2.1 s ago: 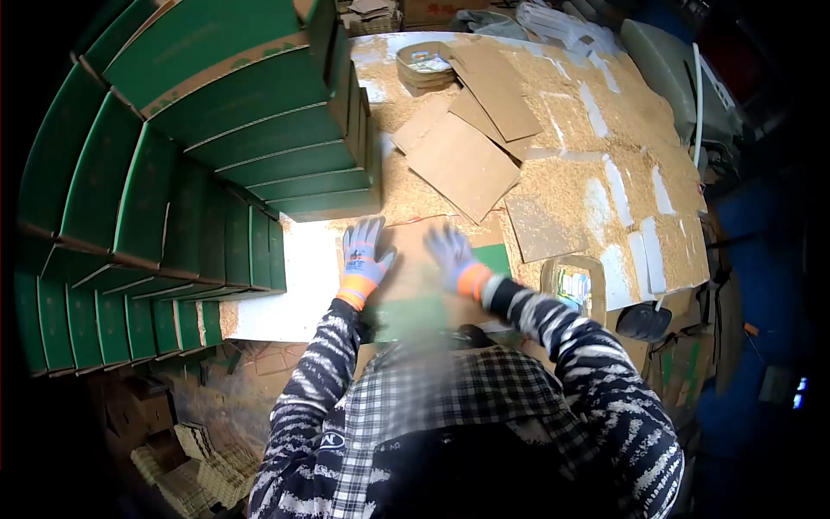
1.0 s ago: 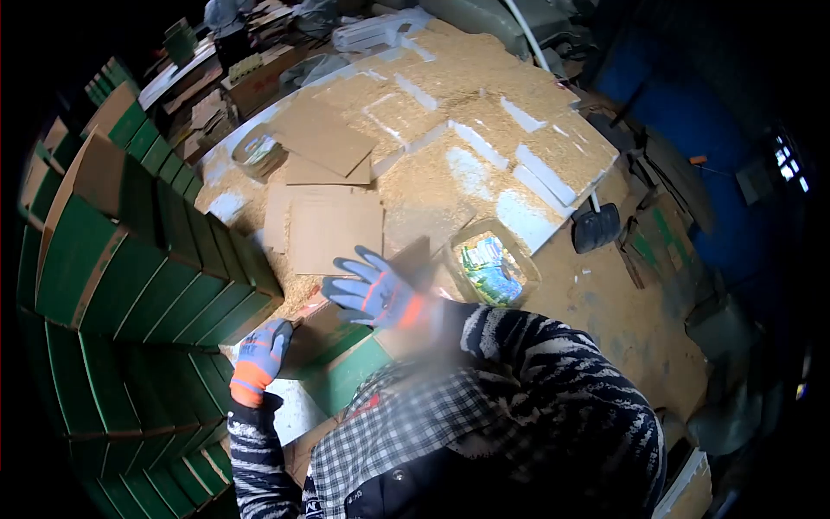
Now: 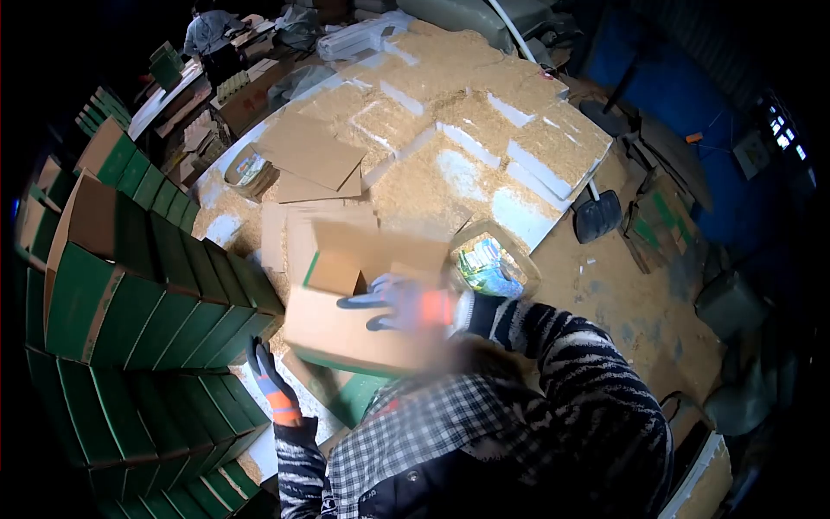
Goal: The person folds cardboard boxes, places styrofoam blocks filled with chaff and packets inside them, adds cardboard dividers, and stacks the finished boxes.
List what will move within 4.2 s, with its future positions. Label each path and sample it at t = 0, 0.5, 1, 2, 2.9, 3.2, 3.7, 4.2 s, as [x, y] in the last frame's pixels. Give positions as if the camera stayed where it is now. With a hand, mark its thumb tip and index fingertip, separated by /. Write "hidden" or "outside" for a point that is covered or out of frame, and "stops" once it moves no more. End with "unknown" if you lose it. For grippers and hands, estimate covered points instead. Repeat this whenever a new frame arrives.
green and brown cardboard box: [363, 301] [368, 324] [365, 324] [370, 331] [389, 336] [389, 336] [389, 336] [380, 335]
styrofoam tray filled with chaff: [551, 147] [551, 147] [541, 145] [370, 327] [395, 329] [395, 329] [395, 329] hidden
cardboard divider sheet: [422, 234] [422, 234] [422, 234] [422, 234] [440, 220] [427, 154] [353, 292] [369, 338]
left hand: [265, 345]/[257, 330] [384, 374]/[389, 344] [306, 328]/[288, 311] [331, 373]/[304, 348] [417, 229]/[402, 195] [393, 167]/[391, 158] [349, 348]/[351, 328] [321, 375]/[309, 353]
right hand: [373, 327]/[346, 298] [479, 252]/[477, 245] [562, 159]/[575, 167] [410, 309]/[399, 281] [474, 264]/[477, 260] [472, 260]/[476, 258] [419, 281]/[412, 271] [406, 284]/[379, 272]

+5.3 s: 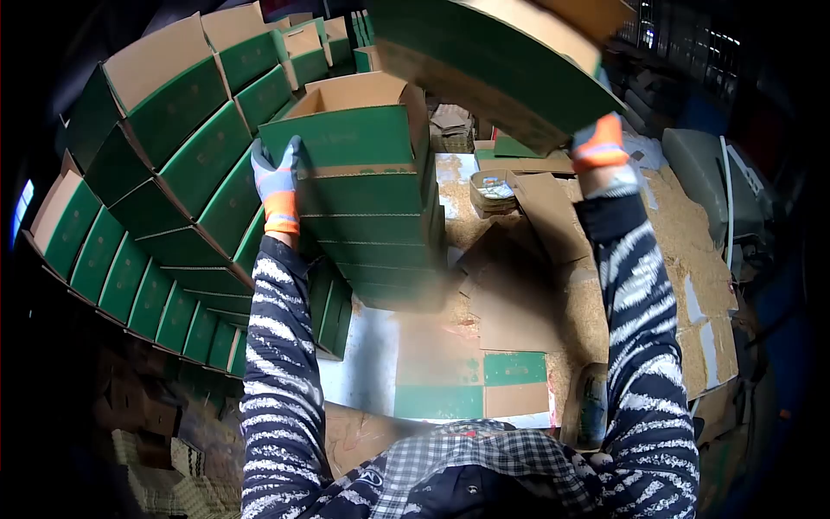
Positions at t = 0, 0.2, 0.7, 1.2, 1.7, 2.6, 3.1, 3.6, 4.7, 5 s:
green and brown cardboard box: [499, 65] [344, 69] [339, 90] stops
green and brown cardboard box: [469, 370] [469, 370] [473, 379] [476, 383] [482, 362] [522, 356] [485, 344] [499, 367] [496, 404] [482, 362]
styrofoam tray filled with chaff: [687, 360] [687, 360] [687, 360] [687, 360] [687, 360] [687, 360] [687, 360] [687, 364] [541, 343] [497, 358]
pile of cardboard sheets: [512, 285] [512, 285] [512, 285] [523, 275] [533, 284] stops
left hand: [294, 141]/[259, 138] [300, 149]/[269, 141] [442, 339]/[439, 313] [446, 355]/[441, 343] [453, 336]/[451, 322] [427, 330]/[427, 315] [476, 355]/[480, 325] [490, 352]/[493, 342] [464, 355]/[461, 331] [445, 370]/[441, 333]
right hand: [565, 95]/[565, 69] [431, 71]/[427, 61] [473, 376]/[473, 350] [519, 324]/[529, 302] [526, 375]/[527, 361] [530, 381]/[519, 348] [501, 415]/[504, 384] [689, 386]/[692, 392] [586, 355]/[603, 317] [538, 372]/[548, 347]

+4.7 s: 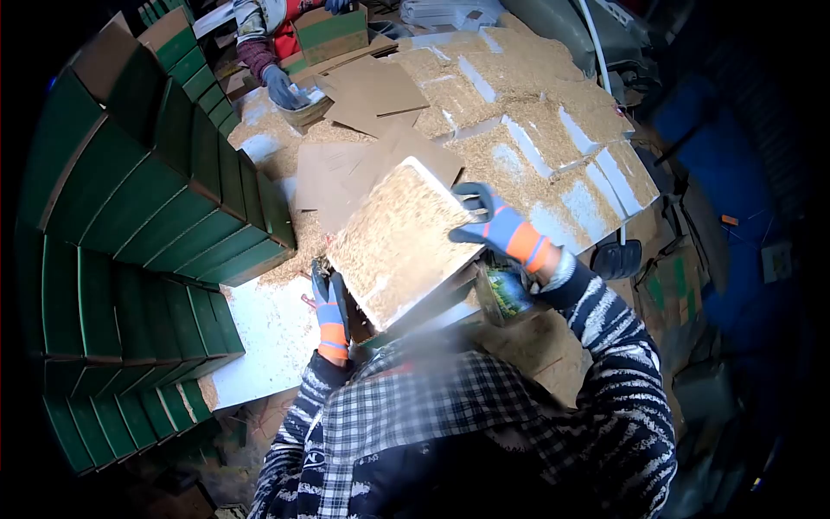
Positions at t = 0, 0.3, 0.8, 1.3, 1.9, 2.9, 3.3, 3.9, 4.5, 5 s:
green and brown cardboard box: [409, 311] [371, 277] [371, 291] [371, 291] [371, 291] [375, 286] [371, 272] outside [102, 114] hidden
styrofoam tray filled with chaff: [399, 243] [371, 274] [385, 272] [385, 272] hidden hidden hidden hidden hidden hidden
cardboard divider sheet: hidden [343, 178] [343, 178] [335, 175] [371, 259] [381, 285] [385, 272] outside hidden hidden
left hand: [337, 288]/[319, 266] [326, 313]/[302, 278] [327, 230]/[307, 200] [361, 170]/[355, 160] [366, 319]/[371, 305] [346, 310]/[336, 297] [332, 300]/[332, 292] unknown
right hand: [455, 238]/[460, 185] [419, 271]/[418, 238] [501, 259]/[506, 251] [506, 236]/[513, 224] [418, 243]/[399, 237] [411, 273]/[408, 235] [401, 270]/[414, 226] outside unknown

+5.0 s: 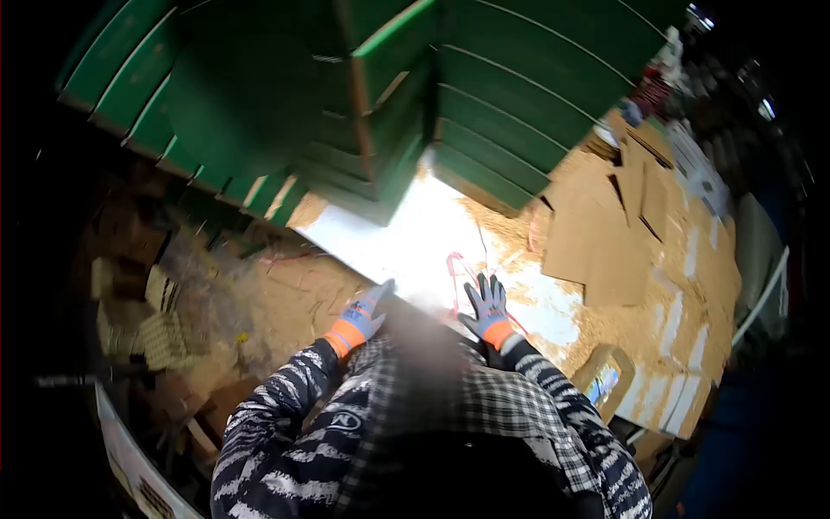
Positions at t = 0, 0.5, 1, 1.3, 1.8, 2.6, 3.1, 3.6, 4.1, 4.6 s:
bundle of flattened boxes: hidden hidden hidden [203, 217] [203, 217] [203, 217] [203, 217] [204, 214] [154, 224] [137, 238]
left hand: [385, 316]/[386, 287] [373, 476]/[376, 470] [380, 480]/[382, 476] [319, 471]/[323, 468] [236, 442]/[240, 443] [146, 308]/[151, 308] [159, 263]/[164, 265] [196, 238]/[199, 244] [140, 230]/[143, 227] [121, 219]/[128, 213]
right hand: [464, 312]/[469, 285] [417, 333]/[402, 310] [417, 352]/[404, 340] [375, 341]/[366, 331] [233, 317]/[229, 313] [167, 257]/[171, 255] [183, 218]/[188, 218] [212, 216]/[221, 207] [164, 212]/[168, 210] [134, 252]/[142, 242]

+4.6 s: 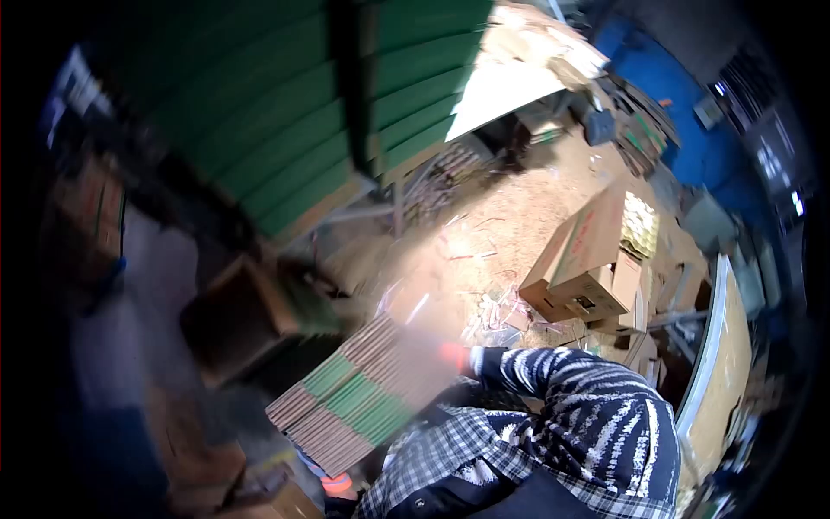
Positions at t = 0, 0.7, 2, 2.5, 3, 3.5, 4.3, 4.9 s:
green and brown cardboard box: hidden hidden hidden hidden hidden hidden [626, 20] [579, 65]
basket of packets: hidden [631, 53] [569, 63] stops
bundle of flattened boxes: [361, 393] [614, 122] [530, 47] [565, 26] [585, 13] [585, 13] [585, 13] [596, 86]
smaller bundle of flattened boxes: hidden hidden hidden [555, 10] [578, 2] outside outside outside
left hand: [305, 438]/[298, 422] [559, 80]/[562, 82] [520, 14]/[513, 13] [544, 11]/[543, 9] outside outside outside [573, 121]/[568, 126]
right hand: [410, 360]/[394, 342] [666, 132]/[644, 116] [579, 65]/[575, 55] [577, 25]/[567, 24] [606, 1]/outside outside [615, 13]/[612, 1] [620, 70]/[616, 58]

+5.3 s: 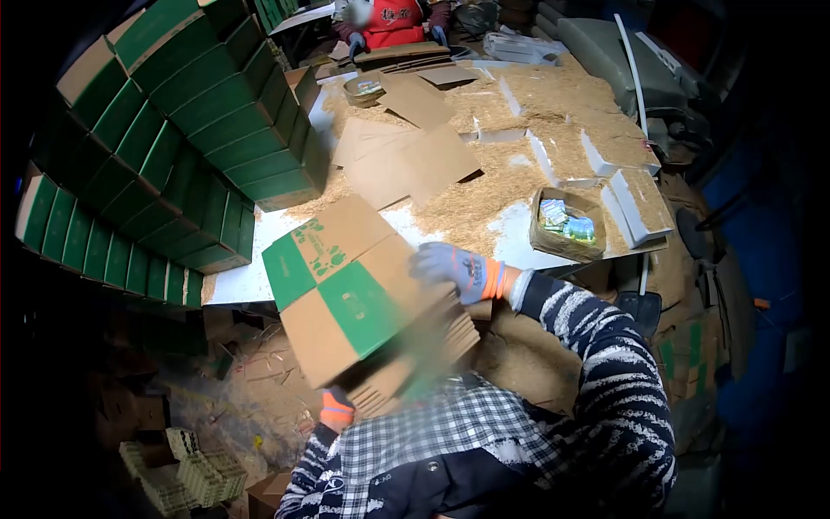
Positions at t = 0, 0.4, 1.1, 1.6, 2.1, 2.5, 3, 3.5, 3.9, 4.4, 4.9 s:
green and brown cardboard box: [357, 285] [434, 224] [401, 175] [463, 152] [500, 136] [484, 115] [488, 158] [478, 158] [490, 156] [477, 169] [482, 149]
styrofoam tray filled with chaff: [642, 204] [642, 204] [642, 204] [642, 204] [642, 204] [642, 204] [642, 204] [647, 196] [619, 115] [475, 141] [479, 164]
bundle of flattened boxes: [376, 318] [480, 242] stops
left hand: [357, 383]/[355, 369] [448, 335]/[460, 326] [375, 181]/[365, 172] [383, 150]/[374, 150] [445, 186]/[453, 170] [349, 162]/[334, 154] [456, 202]/[466, 194] [409, 137]/[399, 117] [418, 145]/[413, 121] [410, 152]/[398, 125] [415, 157]/[408, 122]
right hand: [454, 290]/[428, 283] [502, 204]/[490, 181] [455, 193]/[467, 146] [509, 169]/[512, 152] [508, 169]/[479, 144] [501, 143]/[485, 114] [571, 203]/[567, 198] [652, 224]/[659, 228] [654, 162]/[657, 147] [505, 132]/[503, 106] [559, 142]/[562, 134]

